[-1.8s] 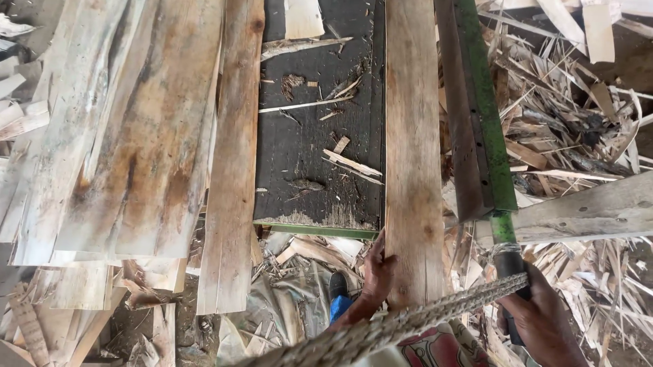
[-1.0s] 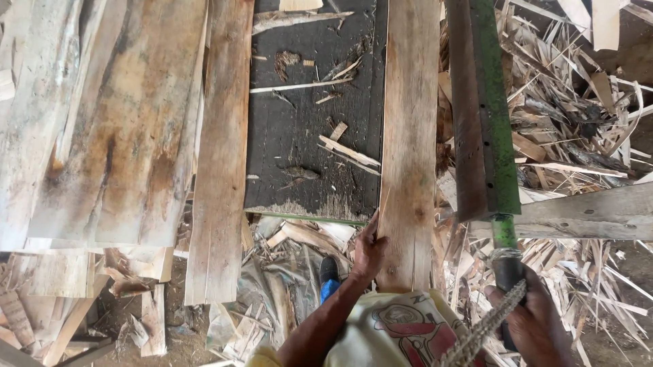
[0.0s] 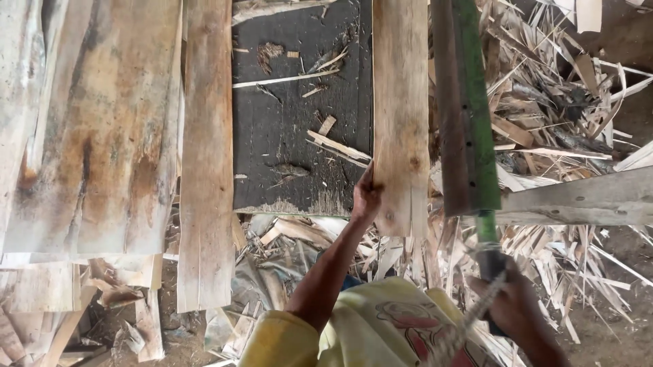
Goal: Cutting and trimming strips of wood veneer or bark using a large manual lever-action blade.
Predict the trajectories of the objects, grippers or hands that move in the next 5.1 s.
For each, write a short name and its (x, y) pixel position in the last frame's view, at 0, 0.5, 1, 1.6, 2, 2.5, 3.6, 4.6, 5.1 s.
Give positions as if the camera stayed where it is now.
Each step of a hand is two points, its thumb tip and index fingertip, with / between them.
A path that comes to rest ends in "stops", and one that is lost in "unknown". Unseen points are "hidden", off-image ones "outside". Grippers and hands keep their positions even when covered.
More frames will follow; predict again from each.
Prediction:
green lever blade with black handle: (467, 122) (451, 127) (478, 141) (499, 156) stops
tan veneer strip with dark knot: (401, 90) (403, 83) (383, 106) (384, 100) (389, 121) (399, 117) (362, 119) outside outside
left hand: (381, 188)/(375, 159) (380, 173)/(372, 146) (348, 177)/(354, 175) (336, 187)/(345, 189) (342, 200)/(348, 200) (296, 203)/(295, 200) (348, 213)/(333, 195) (85, 297)/(74, 280) (61, 318)/(73, 313)
right hand: (470, 280)/(481, 266) (438, 265)/(449, 258) (459, 266)/(469, 258) (470, 275)/(455, 259) (401, 235)/(401, 232) (408, 227)/(413, 231) (377, 282)/(375, 274) (258, 247)/(254, 239) (89, 308)/(74, 296)

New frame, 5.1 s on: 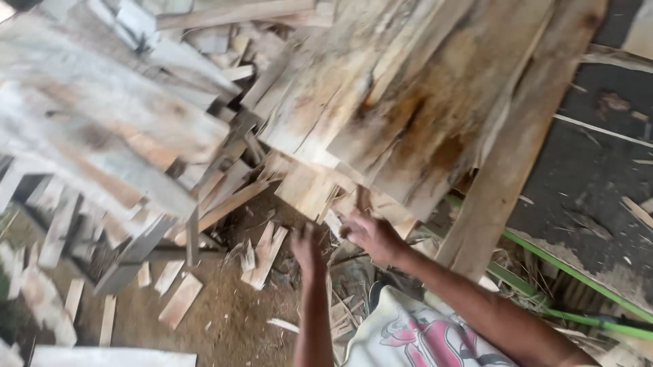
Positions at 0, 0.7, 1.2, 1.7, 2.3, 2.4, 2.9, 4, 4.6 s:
narrow orange-brown veneer strip: (520, 138) (521, 157) (546, 180) outside outside outside outside outside outside
left hand: (312, 228)/(309, 228) (446, 281)/(451, 276) (484, 279)/(486, 277) (629, 338)/(628, 323) outside (628, 366)/outside outside/(621, 346) outside/(641, 355) outside
right hand: (354, 235)/(346, 218) (462, 278)/(491, 270) (495, 285)/(515, 275) (620, 342)/(624, 337) outside outside outside outside outside

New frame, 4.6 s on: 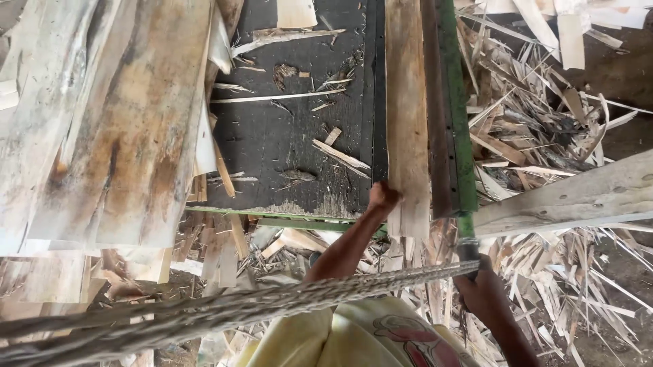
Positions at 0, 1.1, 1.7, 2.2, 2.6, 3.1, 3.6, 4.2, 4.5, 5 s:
green lever blade with black handle: (449, 122) (458, 112) (498, 110) (501, 115) (499, 116) (491, 113) (467, 120) (466, 131) (482, 112) (463, 112)
narrow orange-brown veneer strip: (407, 107) (371, 122) (384, 98) (389, 118) (395, 124) (405, 126) (405, 127) (410, 124) (404, 105) (397, 110)
left hand: (402, 195)/(394, 190) (358, 233)/(341, 214) (371, 223)/(371, 197) (372, 244)/(364, 221) (380, 258)/(372, 226) (390, 239)/(385, 212) (392, 245)/(383, 213) (394, 219)/(389, 185) (396, 193)/(383, 164) (383, 197)/(378, 166)
right hand: (457, 275)/(470, 261) (452, 272)/(464, 259) (466, 272)/(483, 258) (466, 271)/(481, 262) (469, 272)/(476, 262) (477, 271)/(480, 261) (452, 274)/(466, 258) (448, 277)/(463, 267) (477, 270)/(487, 259) (449, 270)/(461, 261)

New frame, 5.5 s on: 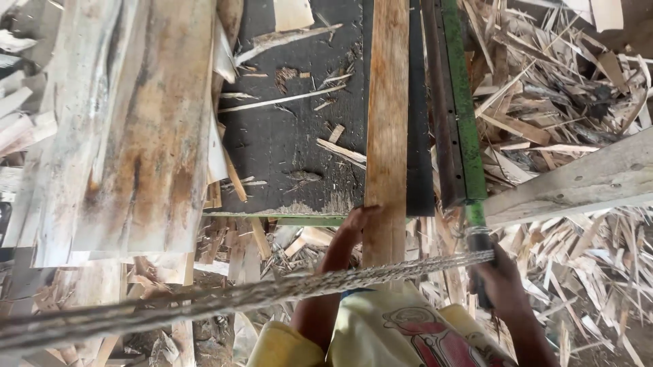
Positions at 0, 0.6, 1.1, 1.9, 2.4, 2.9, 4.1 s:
green lever blade with black handle: (456, 112) (426, 122) (426, 122) hidden hidden hidden hidden
narrow orange-brown veneer strip: (388, 122) (390, 135) (317, 130) outside outside stops
wide stained veneer sheet with split end: (158, 117) (158, 117) (158, 117) (158, 117) (158, 117) (174, 121) (168, 131)
left hand: (381, 208)/(382, 206) (389, 186)/(397, 182) (343, 169)/(337, 156) (32, 286)/(24, 292) (176, 269)/(174, 261) (170, 235)/(181, 235) (184, 232)/(168, 225)
right hand: (474, 262)/(472, 248) (406, 302)/(409, 279) (400, 277)/(394, 271) (118, 259)/(116, 243) (211, 268)/(207, 260) (237, 228)/(248, 211) (212, 209)/(221, 202)

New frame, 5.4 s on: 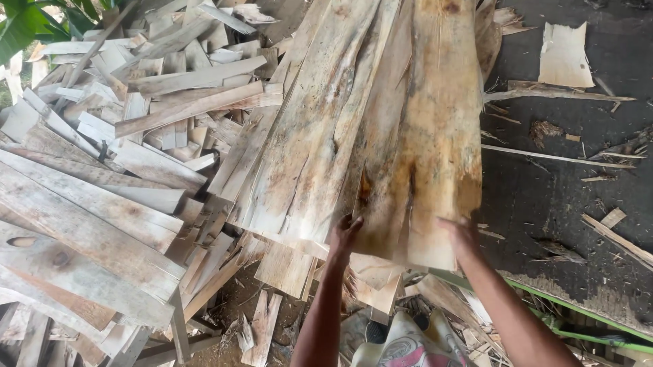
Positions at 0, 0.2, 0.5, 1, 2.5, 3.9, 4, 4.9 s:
wide stained veneer sheet with split end: (434, 127) (449, 126) (443, 110) (489, 138) (491, 150) (573, 146) (544, 153) (531, 150)
left hand: (362, 221)/(353, 216) (359, 212)/(355, 207) (351, 212)/(356, 212) (371, 221)/(360, 212) (404, 209)/(393, 187) (410, 210)/(398, 188) stops
right hand: (435, 221)/(445, 221) (451, 216)/(467, 216) (453, 201)/(452, 196) (517, 241)/(524, 237) (501, 276)/(521, 268) (593, 297)/(583, 293) (545, 305)/(536, 302) (525, 306)/(535, 293)

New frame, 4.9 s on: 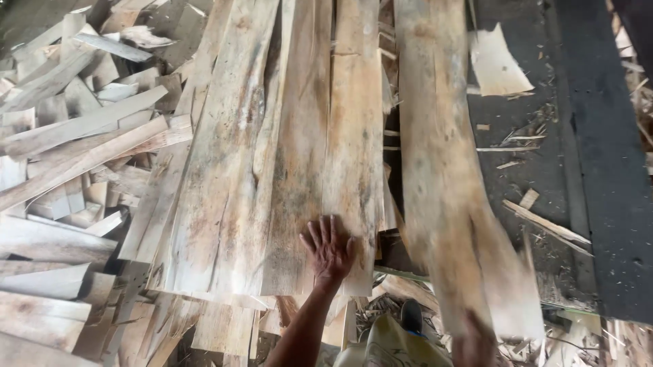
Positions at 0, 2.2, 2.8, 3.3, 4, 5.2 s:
green lever blade with black handle: outside outside outside outside (623, 140) (607, 176)
wide stained veneer sheet with split end: (444, 163) (625, 314) (585, 260) (598, 250) (583, 212) (588, 191)
left hand: (351, 237)/(328, 214) outside outside outside/(562, 364) (577, 361)/(570, 358) (573, 281)/(569, 275)
right hand: (476, 316)/(483, 299) outside outside outside outside outside

